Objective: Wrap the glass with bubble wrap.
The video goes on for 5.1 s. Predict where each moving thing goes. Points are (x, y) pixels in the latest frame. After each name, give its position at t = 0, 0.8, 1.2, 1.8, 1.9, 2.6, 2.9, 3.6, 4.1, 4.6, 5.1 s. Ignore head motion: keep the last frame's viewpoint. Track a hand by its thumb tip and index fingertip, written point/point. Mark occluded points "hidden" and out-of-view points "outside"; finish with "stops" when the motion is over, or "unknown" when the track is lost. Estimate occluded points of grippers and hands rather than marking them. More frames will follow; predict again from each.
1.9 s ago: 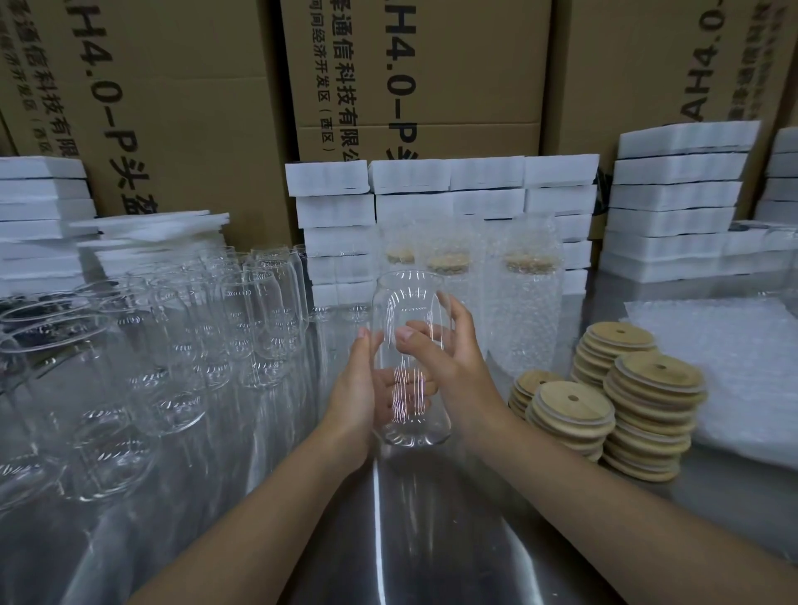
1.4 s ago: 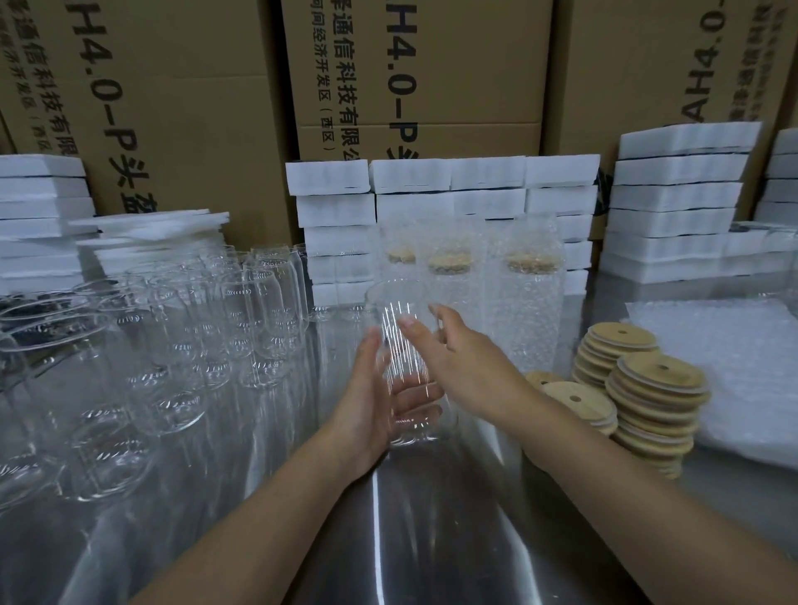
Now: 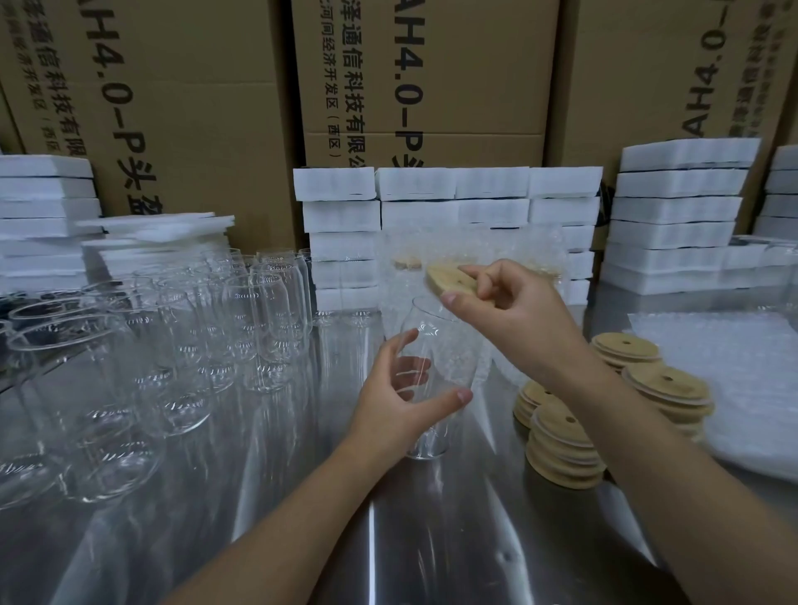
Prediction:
clear glass cup: (435, 378) (433, 385) (439, 384) (382, 361) (373, 357) (347, 335) (342, 332) (356, 318) (394, 333) (355, 323) (343, 318)
round wooden lid: (454, 281) (441, 311) (448, 308) (350, 288) (338, 287) (310, 268) (294, 265) (304, 245) (354, 247) (310, 245) (291, 241)
bubble wrap bag: (729, 378) (729, 378) (729, 378) (733, 376) (726, 378) (456, 422) (444, 436) (439, 408) (440, 408) (436, 422) (437, 410)
left hand: (472, 398)/(426, 329) (473, 396)/(426, 332) (474, 401)/(427, 334) (413, 336)/(367, 324) (399, 338)/(355, 322) (386, 314)/(330, 304) (373, 313)/(322, 300) (389, 304)/(345, 284) (401, 318)/(389, 299) (364, 299)/(346, 291) (351, 293)/(333, 287)
right hand: (441, 295)/(480, 301) (424, 315)/(409, 287) (504, 246)/(493, 231) (712, 363)/(720, 367) (712, 329)/(731, 337) (419, 395)/(422, 408) (374, 421)/(407, 409) (415, 388)/(426, 415) (416, 392)/(418, 407) (375, 456)/(390, 397) (393, 453)/(389, 419)

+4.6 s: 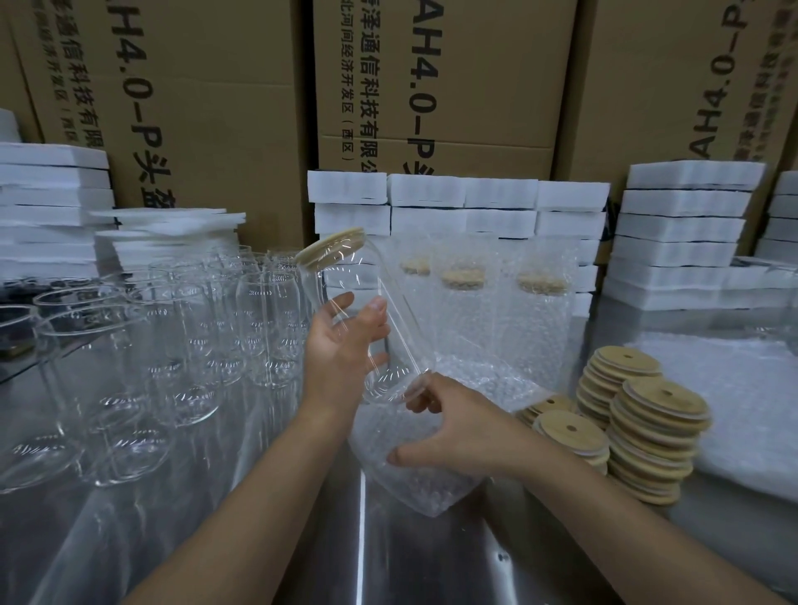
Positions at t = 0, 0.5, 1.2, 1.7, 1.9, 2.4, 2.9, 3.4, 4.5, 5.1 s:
clear glass cup: (367, 324) (355, 320) (368, 322) (381, 333) (393, 344) (445, 365) (461, 344) (486, 336) (472, 354) (393, 321)
round wooden lid: (330, 248) (313, 243) (324, 243) (363, 250) (396, 263) (464, 305) (496, 283) (517, 268) (482, 285) (399, 276)
bubble wrap bag: (443, 424) (443, 413) (444, 411) (451, 400) (453, 402) (442, 410) (447, 384) (457, 376) (459, 335) (391, 306)
left hand: (379, 303)/(359, 293) (366, 296)/(346, 289) (381, 299)/(361, 289) (414, 319)/(370, 291) (433, 339)/(380, 293) (415, 323)/(428, 307) (393, 352)/(400, 365) (476, 414)/(437, 290) (448, 360)/(375, 267) (414, 370)/(358, 321)
right hand: (382, 454)/(397, 399) (397, 453)/(394, 419) (429, 415)/(408, 395) (421, 414)/(417, 354) (421, 405)/(417, 348) (397, 369)/(441, 344) (428, 343)/(470, 322) (444, 329)/(476, 313) (417, 357)/(482, 308) (392, 373)/(443, 307)

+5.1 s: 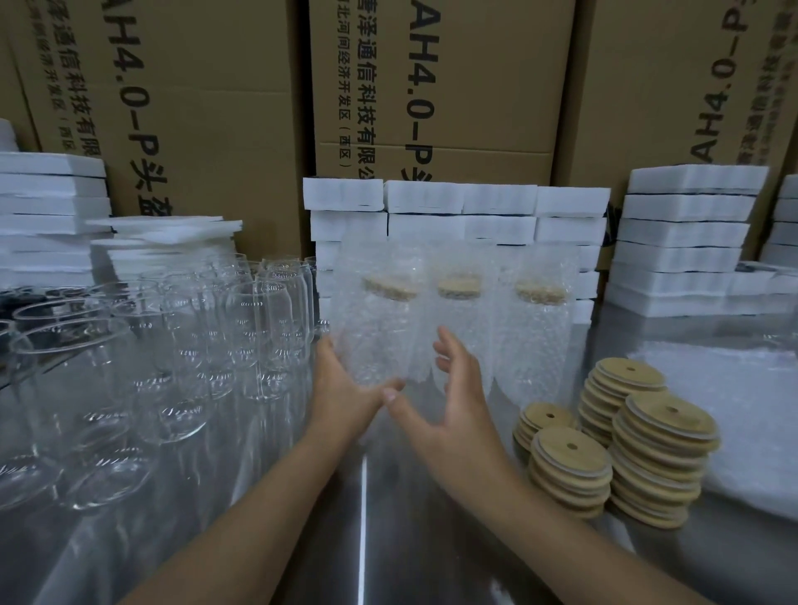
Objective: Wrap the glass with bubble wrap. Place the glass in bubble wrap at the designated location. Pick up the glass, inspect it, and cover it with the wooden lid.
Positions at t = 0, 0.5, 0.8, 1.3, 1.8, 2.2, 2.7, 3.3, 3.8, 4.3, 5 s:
round wooden lid: (390, 288) (383, 285) (378, 284) (372, 281) stops
clear glass cup: (261, 341) (261, 341) (261, 341) (261, 341) (255, 338) (353, 346) (419, 370) (405, 383) (399, 390) (423, 391) (403, 375)
right hand: (383, 390)/(437, 320) (357, 449)/(366, 354) (359, 461)/(354, 365) (379, 424)/(383, 351) (385, 423)/(388, 356) (380, 418)/(416, 338) (384, 428)/(431, 337) (369, 448)/(420, 335) (368, 439)/(406, 343) (403, 391)/(434, 347) (448, 349)/(428, 332)

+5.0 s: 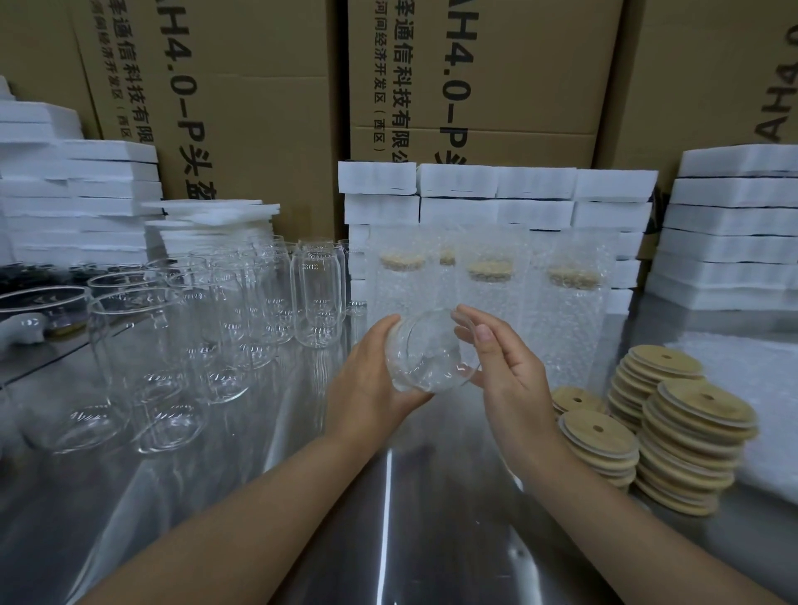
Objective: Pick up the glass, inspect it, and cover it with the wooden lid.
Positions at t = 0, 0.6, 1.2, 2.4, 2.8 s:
clear glass cup: (431, 351) (427, 347) (397, 329) (457, 367) (469, 369)
left hand: (446, 385)/(401, 314) (436, 380)/(398, 313) (448, 371)/(387, 305) (411, 326)/(477, 364) (418, 333)/(476, 383)
right hand: (476, 325)/(457, 308) (406, 376)/(451, 308) (447, 340)/(457, 322) (430, 366)/(454, 318) (463, 339)/(460, 317)

